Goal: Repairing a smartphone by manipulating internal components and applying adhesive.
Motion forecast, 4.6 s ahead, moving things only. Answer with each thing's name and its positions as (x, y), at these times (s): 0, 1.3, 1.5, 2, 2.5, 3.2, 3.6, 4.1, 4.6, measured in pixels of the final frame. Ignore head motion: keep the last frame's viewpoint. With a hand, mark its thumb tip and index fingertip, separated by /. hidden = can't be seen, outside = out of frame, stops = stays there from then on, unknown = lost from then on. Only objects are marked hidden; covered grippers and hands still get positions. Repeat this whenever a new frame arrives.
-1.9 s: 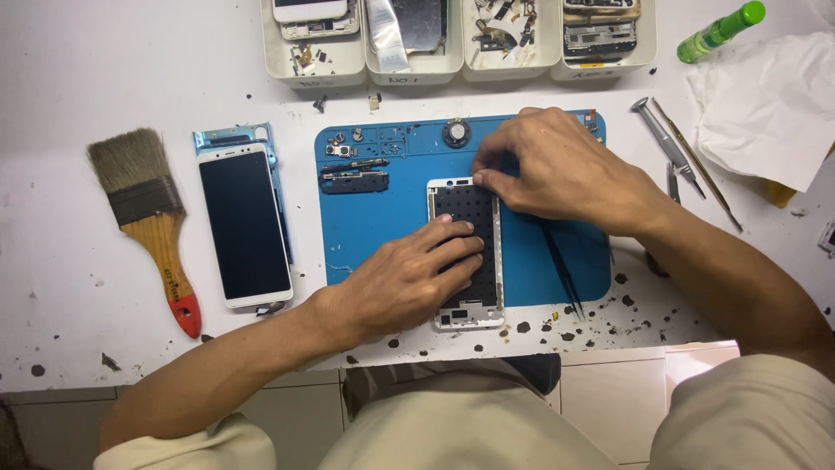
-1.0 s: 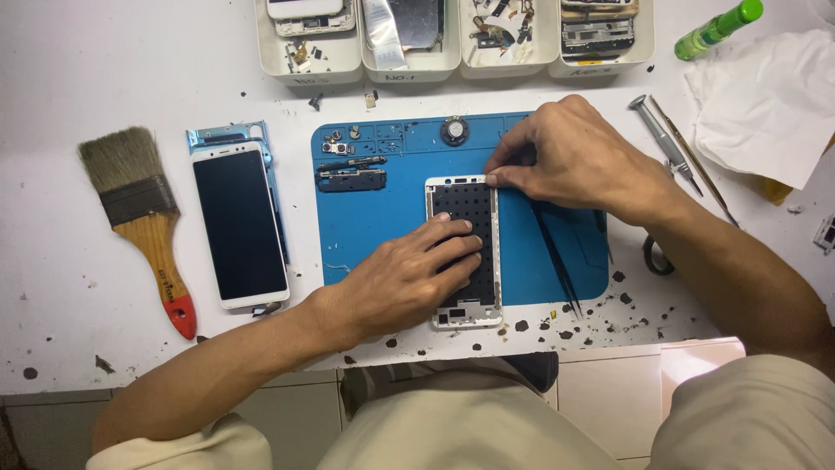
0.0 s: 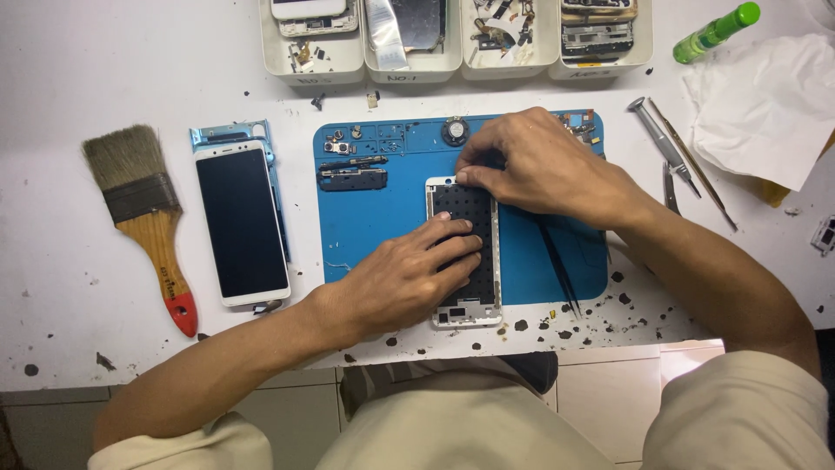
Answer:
white phone frame with black dotted panel: (465, 251) (465, 251) (465, 251) (465, 251) (465, 251) (465, 251) (467, 252) (467, 264) (469, 275)
left hand: (463, 276)/(476, 261) (464, 276)/(475, 261) (464, 275)/(476, 259) (467, 276)/(477, 261) (469, 278)/(478, 264) (438, 210)/(433, 172) (447, 229)/(433, 190) (431, 227)/(432, 192) (434, 226)/(442, 185)
right hand: (462, 170)/(463, 165) (473, 177)/(473, 171) (459, 173)/(458, 168) (458, 171)/(457, 170) (507, 175)/(508, 175) (519, 179)/(526, 178) (507, 212)/(502, 184) (514, 221)/(497, 204) (513, 218)/(494, 207)

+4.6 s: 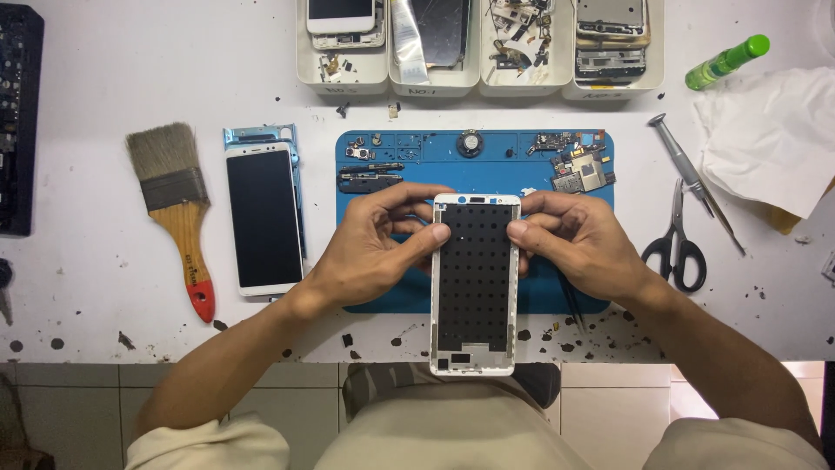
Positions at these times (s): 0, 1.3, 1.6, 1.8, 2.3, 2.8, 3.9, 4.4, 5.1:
white phone frame with black dotted panel: (475, 283) (476, 259) (477, 255) (476, 255) (474, 246) stops
black tweezers: (573, 304) (573, 304) (573, 304) (573, 304) (573, 304) (573, 304) (671, 298) (681, 306) (705, 317)
left hand: (443, 232)/(454, 194) (419, 276)/(407, 241) (416, 273)/(403, 243) (416, 276)/(403, 248) (408, 286)/(397, 264) (334, 275)/(324, 294) (358, 241)/(347, 234) (439, 150)/(427, 171) (481, 164)/(501, 169)
right hand: (520, 230)/(503, 218) (488, 280)/(484, 217) (476, 307)/(486, 212) (480, 295)/(488, 214) (490, 294)/(478, 202) (606, 173)/(610, 170) (644, 306)/(655, 289) (642, 308)/(662, 289) (669, 315)/(692, 302)

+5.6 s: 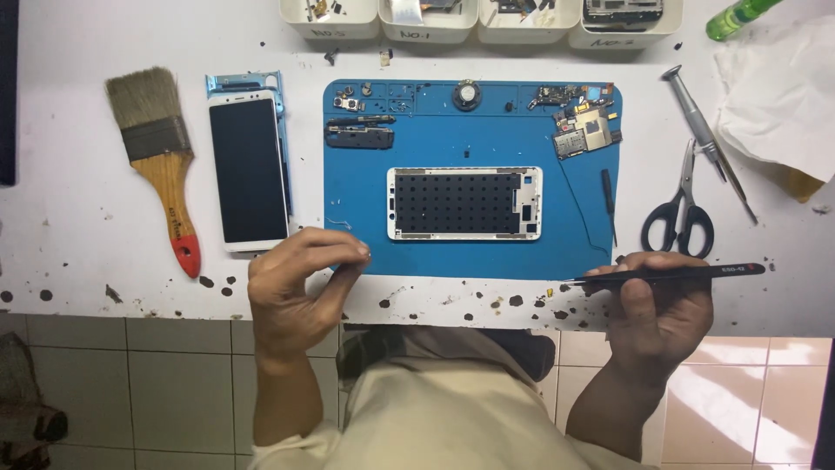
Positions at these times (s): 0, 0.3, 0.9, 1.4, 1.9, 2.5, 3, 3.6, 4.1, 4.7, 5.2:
black tweezers: (665, 274) (621, 281) (549, 278) (550, 273) (546, 274) (524, 279) (481, 169) (490, 171) (485, 174) (490, 165) (487, 161)
small white scrap: hidden hidden (455, 285) (455, 276) (457, 275) (447, 251) (413, 161) (428, 162) stops
left hand: (367, 256)/(365, 254) (377, 272)/(369, 267) (453, 288)/(456, 293) (452, 275)/(455, 272) (451, 276)/(454, 278) (427, 266)/(429, 245) (428, 242)/(437, 233) (436, 239)/(439, 233) stops
right hand: (633, 283)/(651, 265) (587, 286)/(611, 271) (521, 285)/(544, 275) (528, 281)/(550, 273) (512, 277)/(533, 274) (505, 287)/(493, 274) (450, 173)/(442, 165) (458, 177)/(453, 173) (454, 179)/(447, 175) (461, 173)/(456, 170) (462, 168)/(457, 167)

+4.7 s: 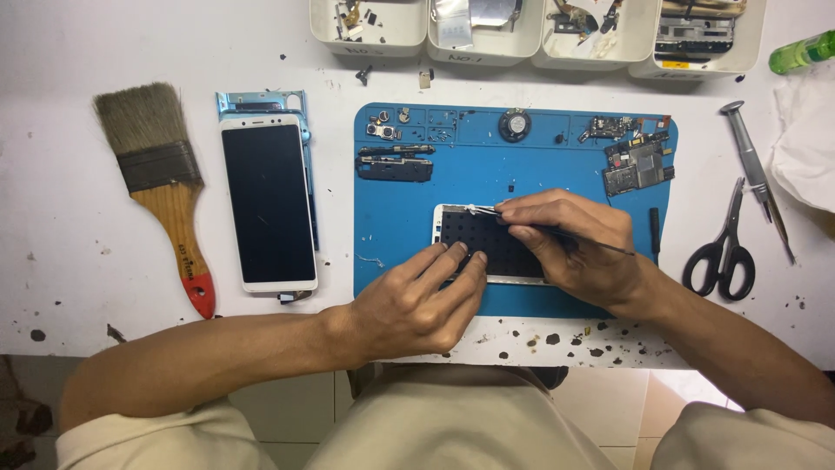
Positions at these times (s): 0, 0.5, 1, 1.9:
black tweezers: (553, 231) (551, 227) (552, 225) (574, 199)
right hand: (510, 225)/(504, 221) (510, 219)/(504, 217) (513, 217)/(507, 212) (533, 204)/(527, 199)

